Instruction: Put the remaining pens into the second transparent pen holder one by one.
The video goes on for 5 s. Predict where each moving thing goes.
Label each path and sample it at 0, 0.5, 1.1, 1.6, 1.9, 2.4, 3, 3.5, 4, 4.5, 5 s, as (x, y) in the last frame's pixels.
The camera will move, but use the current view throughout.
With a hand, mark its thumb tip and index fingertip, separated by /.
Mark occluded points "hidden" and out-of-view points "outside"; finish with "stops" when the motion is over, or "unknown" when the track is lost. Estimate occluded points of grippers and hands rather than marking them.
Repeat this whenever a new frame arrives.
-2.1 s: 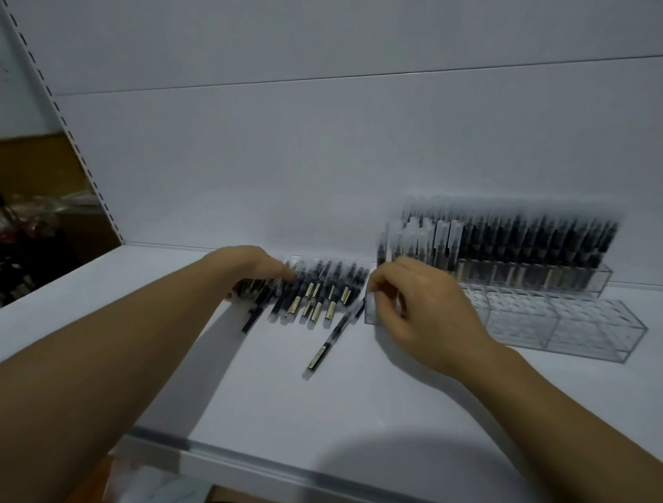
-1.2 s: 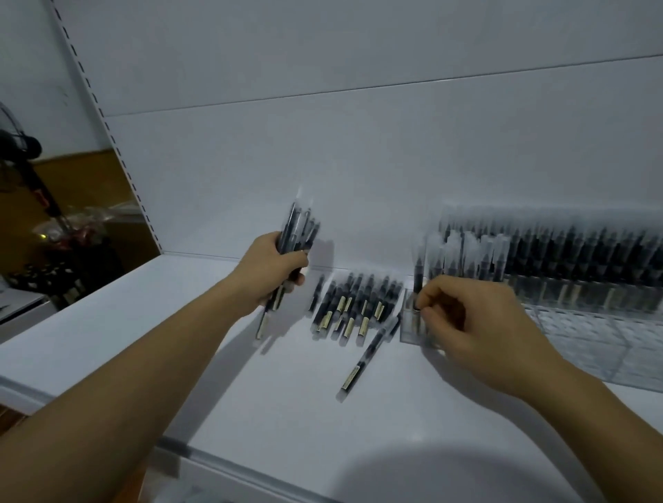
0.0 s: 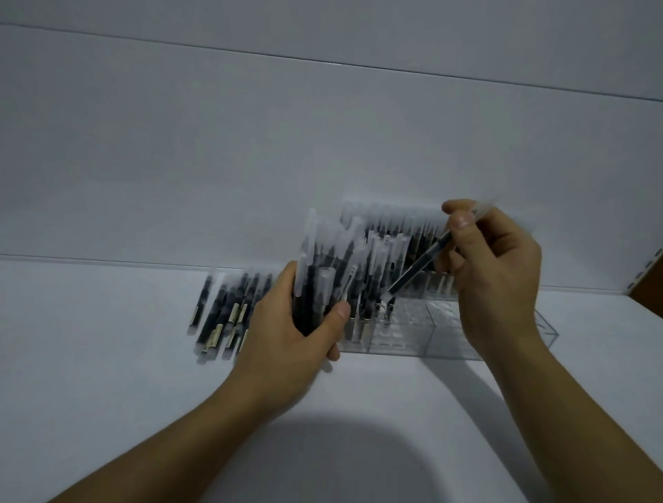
bunch of black pens: (321, 287) (294, 288) (292, 289) (292, 289) (300, 294) (310, 298) (314, 305) (306, 294) (298, 295) (295, 294) (301, 298)
black pen with clear cap: (433, 252) (437, 245) (415, 275) (412, 284) hidden hidden hidden hidden hidden hidden hidden
black pen with clear cap: hidden hidden (323, 299) (329, 297) (337, 312) (359, 304) (443, 261) (454, 256) (433, 275) (426, 287) hidden
left hand: (345, 302)/(337, 287) (325, 289)/(341, 294) (322, 284)/(329, 272) (329, 291)/(327, 280) (340, 301)/(336, 289) (350, 310)/(346, 302) (347, 312)/(357, 319) (339, 306)/(349, 305) (332, 297)/(342, 291) (329, 296)/(335, 288) (342, 305)/(343, 295)
right hand: (454, 211)/(444, 208) (448, 225)/(470, 189) (417, 255)/(423, 225) (423, 249)/(428, 222) (392, 254)/(396, 242) (375, 262)/(383, 239) (466, 220)/(484, 205) (480, 221)/(490, 206) (444, 243)/(452, 227) (430, 249)/(434, 239) (378, 267)/(390, 247)

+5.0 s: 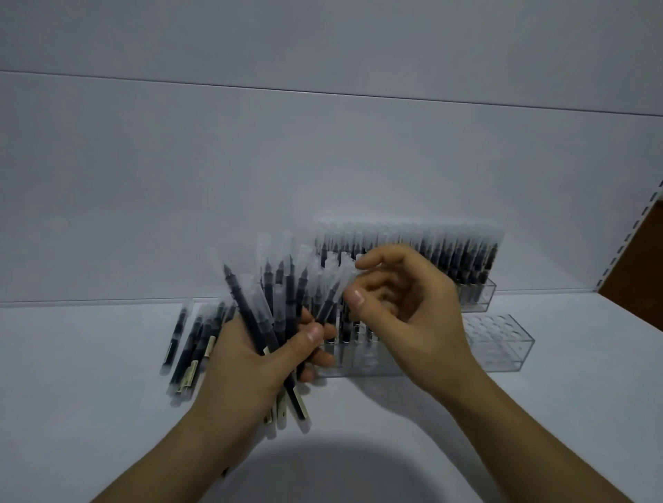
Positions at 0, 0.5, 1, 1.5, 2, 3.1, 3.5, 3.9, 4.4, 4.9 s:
bunch of black pens: (275, 329) (281, 329) (258, 319) (260, 320) (267, 320) (276, 332) (287, 338) (285, 332) stops
black pen with clear cap: (325, 313) (329, 320) (395, 282) (386, 282) (361, 311) hidden hidden hidden hidden hidden
black pen with clear cap: hidden hidden hidden hidden hidden (360, 300) (411, 277) (390, 289) (377, 311) hidden
black pen with clear cap: hidden hidden hidden hidden hidden hidden hidden (322, 296) (333, 297) (341, 298)
left hand: (316, 332)/(317, 321) (318, 327)/(328, 315) (297, 316)/(305, 305) (295, 313)/(299, 306) (300, 318)/(302, 310) (316, 329)/(326, 336) (326, 330)/(325, 348) (319, 335)/(328, 338) (314, 328)/(313, 318) (317, 330)/(316, 324)
right hand: (349, 291)/(360, 269) (349, 290)/(353, 260) (416, 246)/(429, 224) (400, 251)/(410, 226) (361, 287)/(361, 262) (388, 258)/(398, 238) (434, 239)/(431, 212) (401, 255)/(397, 226) (380, 277)/(379, 262) (371, 270)/(389, 255)

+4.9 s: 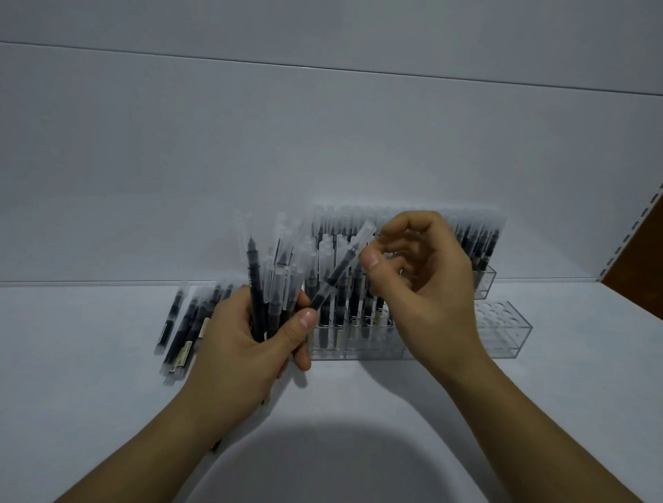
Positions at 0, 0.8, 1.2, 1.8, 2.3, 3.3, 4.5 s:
black pen with clear cap: (334, 280) (409, 263) (407, 260) (391, 283) hidden hidden hidden
black pen with clear cap: hidden hidden hidden hidden hidden (375, 277) (411, 278)
left hand: (309, 312)/(308, 306) (315, 314)/(325, 329) (306, 307)/(313, 325) (306, 309)/(314, 286) (306, 305)/(321, 288) (306, 302)/(283, 338) (310, 318)/(310, 309)
right hand: (365, 252)/(383, 236) (421, 228)/(442, 198) (417, 231)/(427, 203) (398, 253)/(399, 227) (386, 265)/(387, 245) (403, 231)/(415, 200) (416, 237)/(430, 218)

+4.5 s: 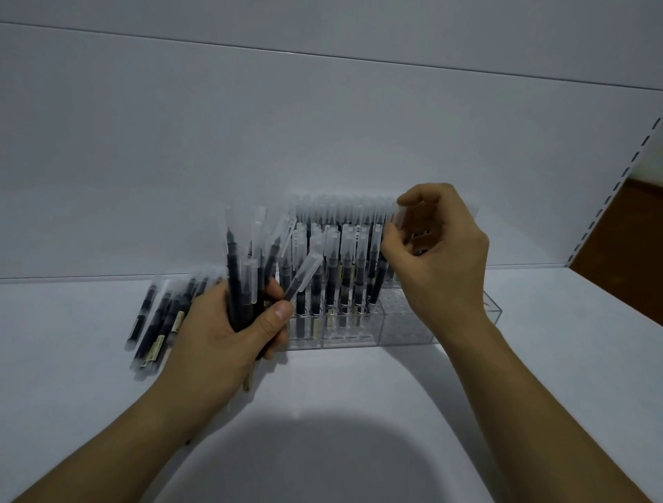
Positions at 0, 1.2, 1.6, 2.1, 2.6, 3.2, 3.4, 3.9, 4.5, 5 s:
bunch of black pens: (252, 298) (250, 297) (250, 297) (249, 299) (246, 297) (243, 300) (232, 296) stops
black pen with clear cap: (383, 264) (375, 273) (376, 275) (382, 271) (372, 285) hidden hidden hidden hidden hidden
black pen with clear cap: (283, 304) (285, 302) (286, 303) (289, 305) (285, 300) (302, 290) (348, 264) (357, 259) (331, 290) hidden
left hand: (283, 307)/(283, 298) (281, 308)/(286, 295) (282, 306)/(286, 295) (283, 308)/(287, 297) (278, 303)/(283, 294) (274, 297)/(285, 292) (264, 282)/(288, 286) (263, 276)/(275, 315) (257, 276)/(271, 300) (260, 278)/(268, 306)
right hand: (389, 224)/(401, 205) (375, 237)/(380, 217) (379, 240)/(386, 220) (390, 232)/(401, 224) (376, 232)/(377, 215) (328, 259)/(333, 226) (376, 222)/(391, 200) (373, 224)/(389, 205) (330, 249)/(336, 226) (342, 253)/(337, 232)

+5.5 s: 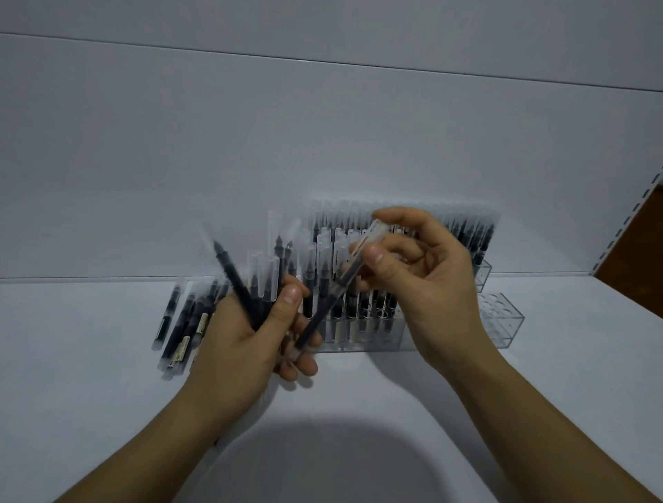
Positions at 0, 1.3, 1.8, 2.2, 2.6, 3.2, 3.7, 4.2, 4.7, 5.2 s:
bunch of black pens: (263, 303) (280, 309) (278, 307) (285, 316) (293, 328) (304, 352) (300, 316) (294, 313) (297, 317) (288, 318)
black pen with clear cap: (337, 290) (371, 292) (369, 295) hidden hidden hidden hidden hidden hidden hidden
black pen with clear cap: hidden (326, 283) (325, 280) (337, 299) (381, 283) (407, 262) (389, 284) (383, 294) hidden hidden
black pen with clear cap: hidden hidden hidden hidden hidden hidden (329, 297) (328, 291) (334, 299) (395, 283)
left hand: (297, 289)/(313, 305) (307, 312)/(317, 304) (309, 311)/(318, 300) (318, 317)/(327, 301) (324, 339)/(340, 320) (319, 348)/(352, 333) (320, 315)/(335, 330) (316, 317)/(327, 312) (318, 316)/(332, 312) (317, 309)/(331, 301)
right hand: (369, 251)/(375, 219) (374, 254)/(378, 229) (377, 249)/(381, 233) (366, 257)/(375, 222) (410, 227)/(415, 201) (422, 222)/(435, 203) (394, 246)/(399, 228) (384, 249)/(390, 237) (366, 262)/(374, 228) (415, 231)/(430, 209)

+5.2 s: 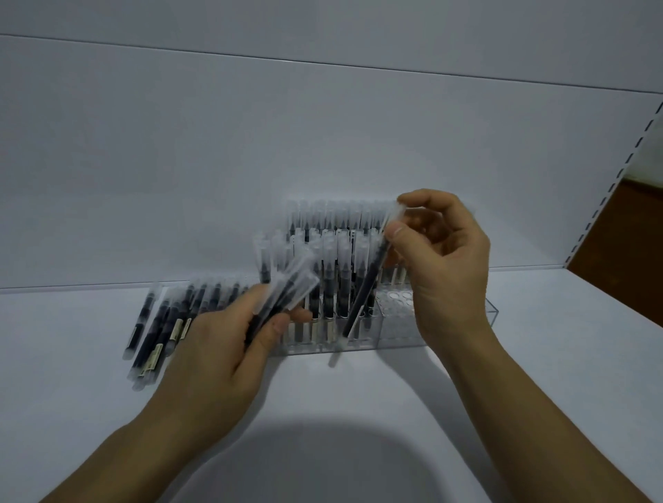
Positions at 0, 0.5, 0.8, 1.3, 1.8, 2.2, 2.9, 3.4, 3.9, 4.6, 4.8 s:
bunch of black pens: (261, 322) (296, 338) (286, 327) (275, 324) (268, 319) (266, 314) (280, 340) (286, 336) (289, 334) (284, 332) (282, 331)
black pen with clear cap: (369, 282) (390, 258) (386, 261) (359, 284) (356, 289) hidden hidden hidden hidden hidden hidden
black pen with clear cap: hidden hidden hidden hidden (285, 318) (289, 313) (401, 260) (385, 243) (383, 244) (371, 268) (369, 273)
left hand: (290, 311)/(305, 302) (304, 343)/(325, 322) (298, 328)/(308, 320) (281, 323)/(294, 317) (293, 306)/(310, 316) (288, 310)/(313, 318) (305, 332)/(321, 318) (304, 331)/(319, 313) (306, 326)/(313, 312) (304, 322)/(311, 321) (303, 319)/(309, 321)
right hand: (388, 229)/(401, 207) (402, 220)/(408, 200) (397, 221)/(403, 200) (363, 252)/(363, 232) (357, 256)/(359, 238) (306, 290)/(313, 257) (425, 216)/(437, 199) (395, 204)/(403, 186) (391, 207)/(403, 188) (372, 238)/(374, 218) (368, 246)/(369, 225)

